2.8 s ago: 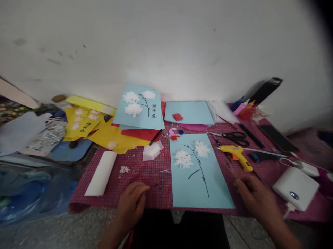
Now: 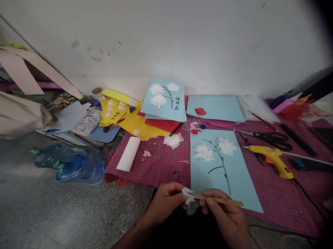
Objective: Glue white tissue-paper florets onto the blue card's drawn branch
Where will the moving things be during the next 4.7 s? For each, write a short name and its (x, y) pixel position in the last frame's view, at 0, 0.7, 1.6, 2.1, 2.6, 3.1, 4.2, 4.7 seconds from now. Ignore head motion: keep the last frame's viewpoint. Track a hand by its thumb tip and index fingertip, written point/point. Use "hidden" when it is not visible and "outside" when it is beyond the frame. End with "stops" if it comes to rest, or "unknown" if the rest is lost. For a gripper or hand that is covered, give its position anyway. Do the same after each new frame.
wooden-handled craft tool: (216, 200) (223, 207) (238, 199) (231, 197) (254, 189) (243, 169) stops
yellow hot glue gun: (272, 156) (272, 156) (272, 156) (272, 156) (272, 156) (272, 156) (282, 152) (279, 173)
white tissue-paper piece: (188, 195) (197, 203) (211, 195) (202, 188) (190, 174) (207, 192) (198, 158) (198, 156)
left hand: (190, 196)/(190, 195) (197, 202)/(196, 204) (203, 198)/(209, 195) (196, 188)/(201, 190) (189, 173)/(191, 176) (205, 190)/(209, 191) (196, 161)/(199, 163) (194, 159)/(196, 162)
right hand: (208, 198)/(202, 198) (210, 203)/(206, 208) (225, 195)/(217, 196) (216, 193)/(211, 195) (256, 187)/(244, 176) (211, 190)/(209, 188) (281, 162)/(286, 160) (263, 178)/(263, 184)

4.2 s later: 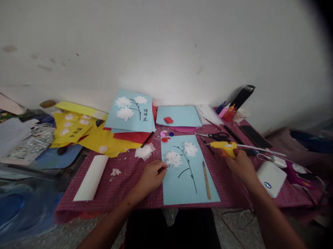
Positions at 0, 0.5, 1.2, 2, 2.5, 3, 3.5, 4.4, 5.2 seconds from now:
yellow hot glue gun: (225, 147) (222, 166) (185, 175) (181, 173) (187, 171) (208, 177) (186, 176) (181, 173) (214, 181)
right hand: (226, 156)/(229, 153) (213, 172)/(215, 177) (187, 179)/(183, 177) (184, 178)/(183, 177) (186, 176)/(185, 174) (201, 184)/(199, 180) (187, 182)/(184, 181) (184, 179)/(182, 178) (210, 189)/(208, 191)

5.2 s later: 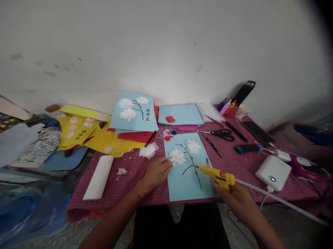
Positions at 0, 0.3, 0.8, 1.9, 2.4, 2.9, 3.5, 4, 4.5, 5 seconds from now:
yellow hot glue gun: (219, 176) (220, 176) (219, 177) (243, 169) (246, 170) (247, 169) (245, 169) (247, 167) (214, 177) (210, 182)
left hand: (171, 166)/(173, 167) (171, 165)/(173, 166) (169, 166)/(174, 162) (168, 179)/(174, 168) (189, 202)/(195, 190) (197, 215)/(202, 198) (156, 189)/(160, 183) (150, 166)/(152, 161) stops
right hand: (214, 184)/(213, 186) (216, 183)/(212, 181) (215, 183)/(211, 182) (234, 171)/(231, 178) (237, 173)/(231, 180) (238, 174)/(235, 174) (235, 176)/(234, 175) (237, 174)/(236, 174) (213, 186)/(213, 190) (210, 191)/(210, 195)

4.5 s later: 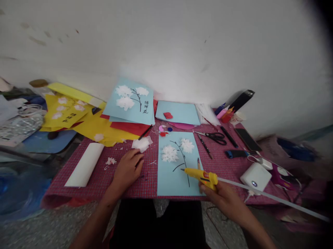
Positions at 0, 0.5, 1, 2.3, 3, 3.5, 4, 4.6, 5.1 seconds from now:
wooden-handled craft tool: (199, 165) (199, 165) (199, 165) (199, 165) (199, 165) (199, 165) (199, 165) (201, 166) (171, 176)
yellow hot glue gun: (203, 177) (197, 181) (192, 181) (190, 183) (215, 166) (216, 148) (213, 149) (214, 152) (214, 152)
white tissue-paper piece: hidden hidden hidden hidden hidden hidden hidden (138, 150) (148, 163)
left hand: (142, 160)/(144, 157) (142, 160)/(145, 157) (142, 160)/(145, 157) (142, 160)/(145, 157) (129, 156)/(131, 154) (130, 156)/(133, 154) (143, 148)/(143, 146) (140, 151)/(141, 152) (143, 162)/(141, 163)
right hand: (202, 185)/(201, 189) (197, 189)/(197, 193) (195, 190)/(196, 197) (194, 191)/(191, 193) (212, 176)/(213, 177) (215, 151)/(217, 158) (217, 159)/(216, 157) (202, 171)/(203, 174) (173, 177)/(174, 183)

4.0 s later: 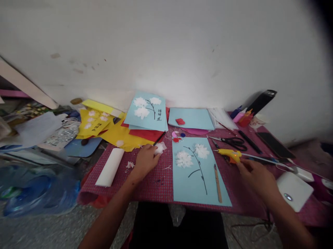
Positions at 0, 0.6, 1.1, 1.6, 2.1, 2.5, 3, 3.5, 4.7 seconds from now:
wooden-handled craft tool: (217, 183) (218, 173) (186, 178) (167, 168) (165, 167) (165, 175) (189, 184) (223, 195) (188, 194)
white tissue-paper piece: hidden (154, 154) (164, 167) (158, 168) (166, 170) (163, 178) (167, 178) (169, 179) (179, 196)
thin white tissue-paper square: hidden hidden hidden (156, 165) (152, 155) (151, 163) stops
left hand: (159, 153)/(158, 151) (156, 155)/(157, 156) (159, 165)/(158, 166) (155, 168)/(153, 168) (148, 157)/(146, 156) (161, 177)/(164, 179) (169, 179)/(165, 168) (171, 176)/(167, 169) (179, 188)/(179, 189)
right hand: (237, 165)/(236, 164) (220, 178)/(222, 182) (189, 182)/(191, 187) (161, 170)/(166, 174) (165, 169)/(170, 173) (164, 179)/(168, 185) (190, 191)/(185, 178) (220, 212)/(199, 177) (184, 189)/(187, 189)

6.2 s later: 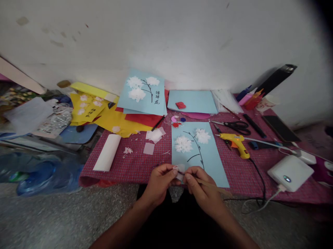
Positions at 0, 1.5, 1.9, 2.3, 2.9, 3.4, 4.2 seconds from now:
wooden-handled craft tool: (202, 181) (212, 188) (212, 172) (212, 166) (200, 154) (193, 148) (193, 153)
white tissue-paper piece: (180, 172) (187, 192) (191, 175) (191, 173) (192, 167) (189, 158) (189, 161)
left hand: (180, 170)/(179, 171) (186, 195)/(191, 194) (189, 177)/(192, 178) (188, 176)/(193, 173) (190, 167)/(192, 171) (187, 161)/(189, 166) (187, 163)/(188, 167)
right hand: (187, 174)/(185, 178) (199, 187)/(197, 188) (199, 174)/(198, 176) (199, 168)/(199, 170) (195, 161)/(196, 167) (193, 157)/(195, 162) (193, 161)/(193, 165)

